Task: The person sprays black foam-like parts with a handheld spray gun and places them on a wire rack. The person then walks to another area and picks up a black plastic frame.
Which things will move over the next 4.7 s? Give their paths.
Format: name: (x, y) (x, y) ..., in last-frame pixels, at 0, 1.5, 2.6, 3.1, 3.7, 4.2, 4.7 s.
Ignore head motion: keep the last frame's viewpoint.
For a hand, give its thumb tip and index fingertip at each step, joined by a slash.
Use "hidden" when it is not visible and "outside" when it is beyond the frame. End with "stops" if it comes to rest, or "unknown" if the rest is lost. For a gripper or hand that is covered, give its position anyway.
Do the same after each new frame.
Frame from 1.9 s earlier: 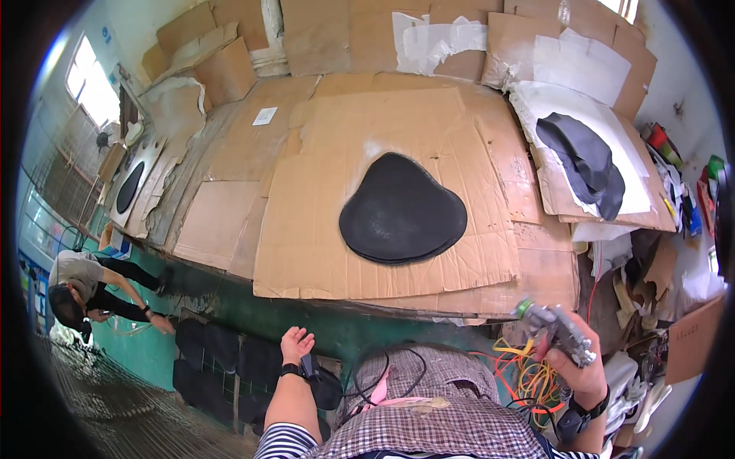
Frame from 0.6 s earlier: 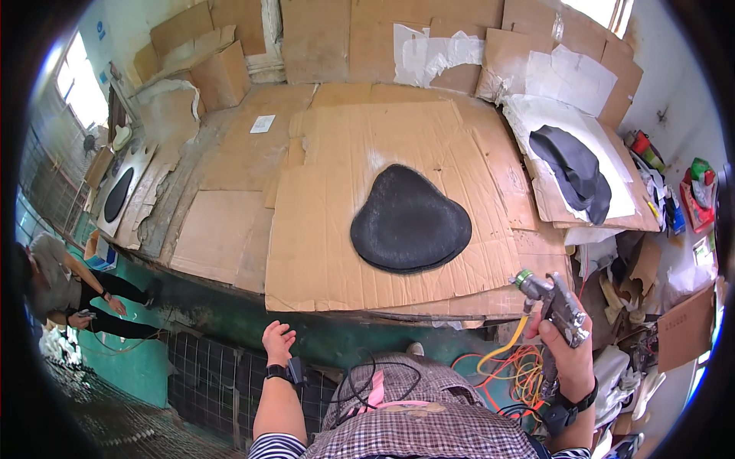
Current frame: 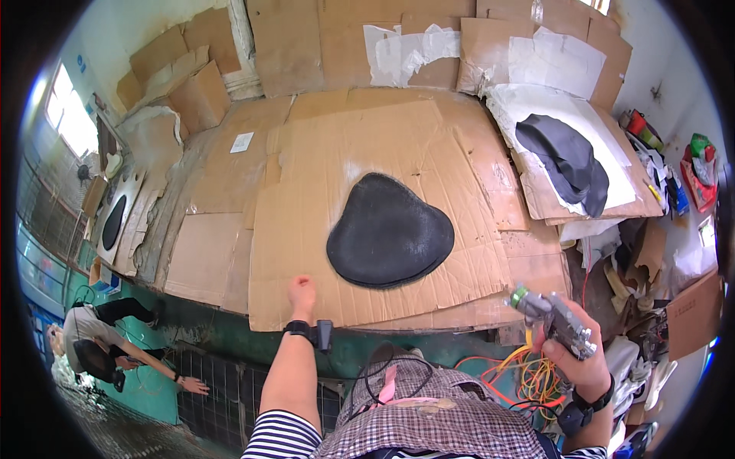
metal spray gun: (557, 319) (578, 279) (590, 314) (550, 318) (550, 359) (573, 333) (562, 335)
black saddle-shaped foam sheet: (388, 234) (392, 232) (248, 278) (227, 313) (246, 298) (248, 304) (258, 292)
left hand: (310, 283)/(309, 280) (344, 264)/(342, 263) (180, 269)/(181, 256) (179, 307)/(179, 296) (198, 286)/(200, 276) (210, 294)/(212, 285) (220, 288)/(222, 281)
right hand: (544, 347)/(548, 303) (573, 298)/(569, 271) (582, 336)/(582, 302) (536, 344)/(539, 300) (540, 385)/(539, 341) (562, 356)/(567, 312) (553, 358)/(554, 318)

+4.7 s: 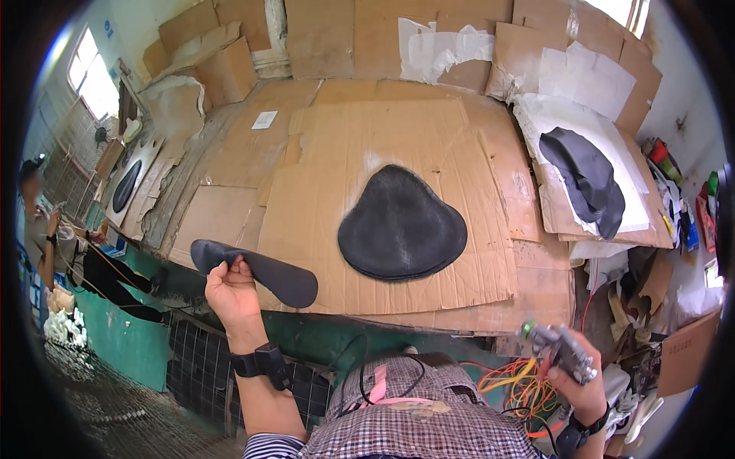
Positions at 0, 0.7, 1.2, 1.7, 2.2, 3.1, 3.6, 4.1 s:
metal spray gun: (562, 350) (588, 326) (581, 313) (412, 375) (351, 426) (377, 415) (455, 349) (461, 338)
black saddle-shaped foam sheet: (260, 272) (268, 274) (254, 297) (245, 372) (260, 432) (291, 448) stops
left hand: (221, 264)/(224, 257) (222, 261)/(226, 251) (214, 291)/(211, 281) (234, 411)/(222, 404) (255, 436)/(248, 433) (291, 405)/(288, 403) (352, 263)/(346, 257) (358, 250)/(359, 247)
right hand: (550, 372)/(555, 332) (580, 345)/(582, 309) (574, 333)/(574, 301) (419, 396)/(403, 368) (355, 440)/(349, 425) (381, 429)/(369, 412) (453, 367)/(447, 346) (460, 352)/(455, 334)

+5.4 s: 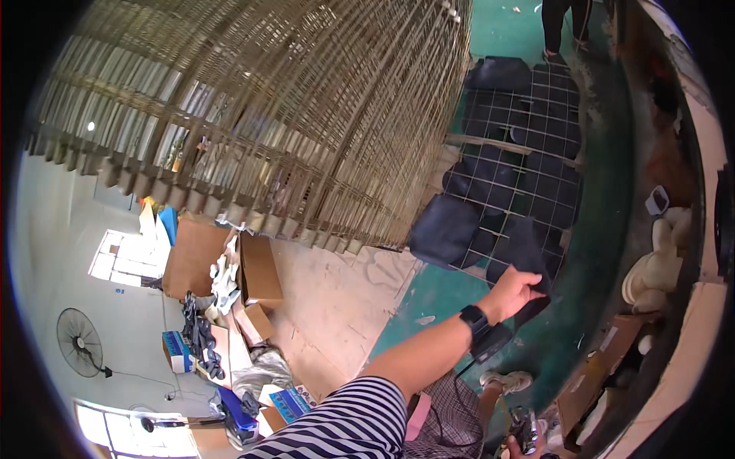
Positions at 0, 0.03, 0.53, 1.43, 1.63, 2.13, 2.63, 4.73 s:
black saddle-shaped foam sheet: (525, 270) (524, 271) (527, 234) (519, 258) stops
left hand: (541, 276)/(545, 259) (538, 271)/(541, 256) (513, 258)/(507, 238) (526, 275)/(524, 282) (582, 291)/(575, 294) (626, 299)/(625, 295) (632, 294)/(635, 289) (667, 406)/(666, 405)

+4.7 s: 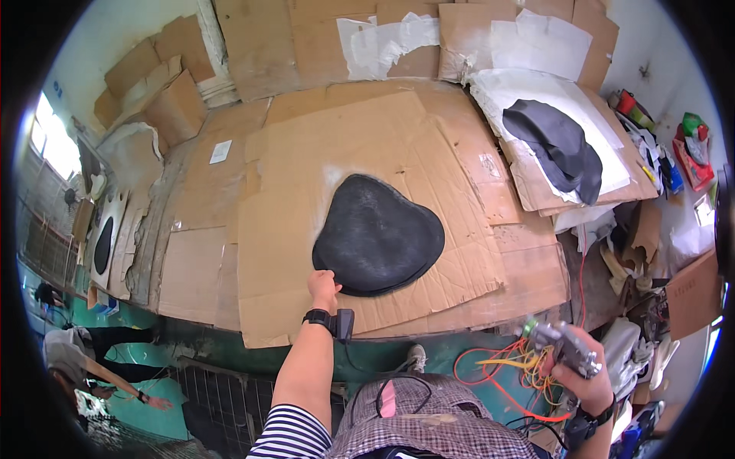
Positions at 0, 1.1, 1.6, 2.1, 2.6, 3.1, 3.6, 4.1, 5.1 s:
metal spray gun: (565, 345) (557, 352) (449, 358) (365, 389) (344, 402) (345, 417) (428, 371) (522, 309) (559, 355)
black saddle-shaped foam sheet: (376, 238) (227, 216) (199, 372) (265, 431) (255, 456) (251, 449) hidden hidden hidden
black saddle-shaped foam sheet: hidden (375, 235) (375, 235) (375, 235) (375, 235) (375, 235) (375, 235) (378, 228) (361, 249)
left hand: (330, 273)/(331, 273) (158, 236)/(153, 223) (199, 391)/(176, 375) (262, 440)/(252, 442) outside (306, 432)/(298, 435) (311, 299)/(308, 292) (352, 258)/(350, 255) (278, 351)/(273, 346)
right hand: (554, 371)/(556, 329) (544, 381)/(549, 334) (449, 386)/(441, 346) (377, 399)/(356, 382) (354, 412)/(337, 396) (354, 431)/(336, 414) (431, 388)/(415, 364) (521, 329)/(515, 302) (551, 382)/(549, 336)

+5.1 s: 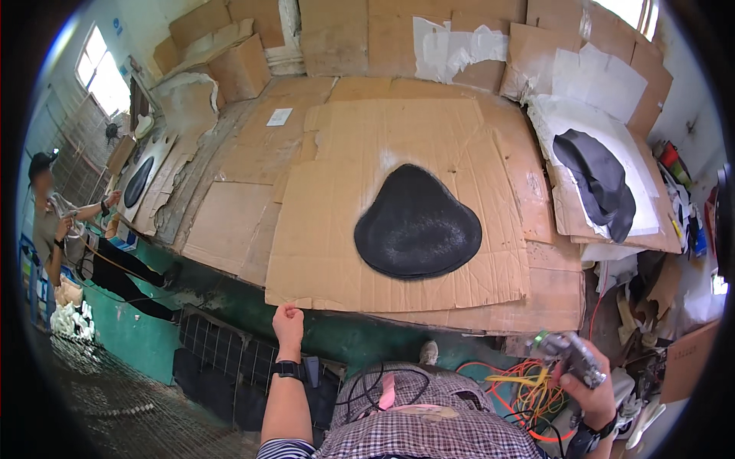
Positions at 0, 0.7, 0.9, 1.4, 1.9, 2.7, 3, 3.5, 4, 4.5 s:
metal spray gun: (572, 357) (557, 372) (549, 335) (578, 322) (568, 331) (583, 336) (579, 327) (560, 303) (487, 281) (387, 350)
black saddle-shaped foam sheet: (416, 226) (416, 226) (416, 226) (416, 226) (414, 221) (421, 220) (419, 222) (443, 175) (245, 267) (247, 368)
left hand: (298, 313)/(294, 307) (310, 302)/(308, 299) (317, 300)/(316, 296) (337, 277)/(336, 276) (365, 258)/(360, 252) (373, 252)/(373, 252) (376, 252)/(375, 252) (401, 139)/(400, 134) (208, 291)/(196, 271) (242, 374)/(241, 377)
right hand: (561, 379)/(565, 338) (544, 394)/(551, 354) (533, 358)/(540, 318) (565, 344)/(570, 306) (556, 356)/(559, 317) (573, 357)/(576, 321) (574, 344)/(575, 313) (551, 319)/(552, 296) (485, 296)/(479, 280) (390, 367)/(382, 347)

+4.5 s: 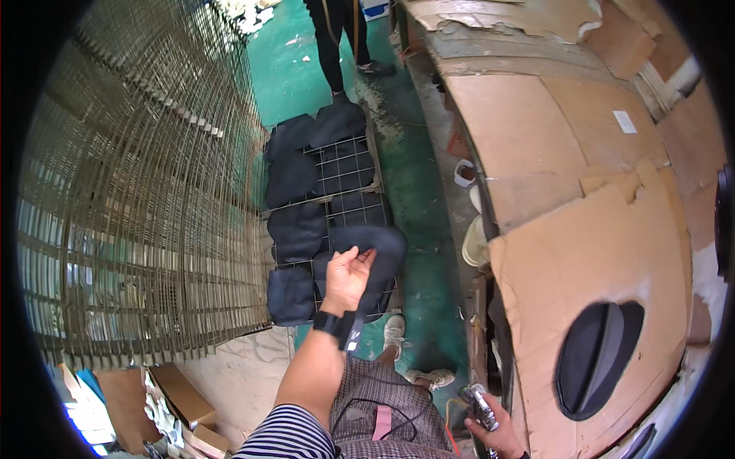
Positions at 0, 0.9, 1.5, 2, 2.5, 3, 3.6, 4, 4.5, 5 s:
metal spray gun: (481, 407) (457, 380) outside hidden hidden hidden hidden hidden hidden hidden
black saddle-shaped foam sheet: (370, 250) (355, 229) (355, 229) (355, 229) (355, 229) (356, 230) (346, 226) (349, 221) (356, 223) (341, 215)
left hand: (357, 248)/(352, 246) (378, 275)/(362, 278) (346, 336)/(335, 328) (313, 265)/(311, 261) (338, 232)/(336, 230) (338, 219)/(334, 213) (327, 220)/(327, 215) (325, 217)/(323, 211) (318, 222)/(318, 223) (310, 286)/(312, 285)
right hand: (466, 423)/(479, 396) (447, 394)/(459, 372) outside/(594, 454) (430, 305)/(431, 296) (381, 253)/(383, 252) (373, 215)/(375, 210) (367, 213)/(366, 209) (367, 203)/(368, 203) (396, 202)/(398, 196) (373, 273)/(368, 270)

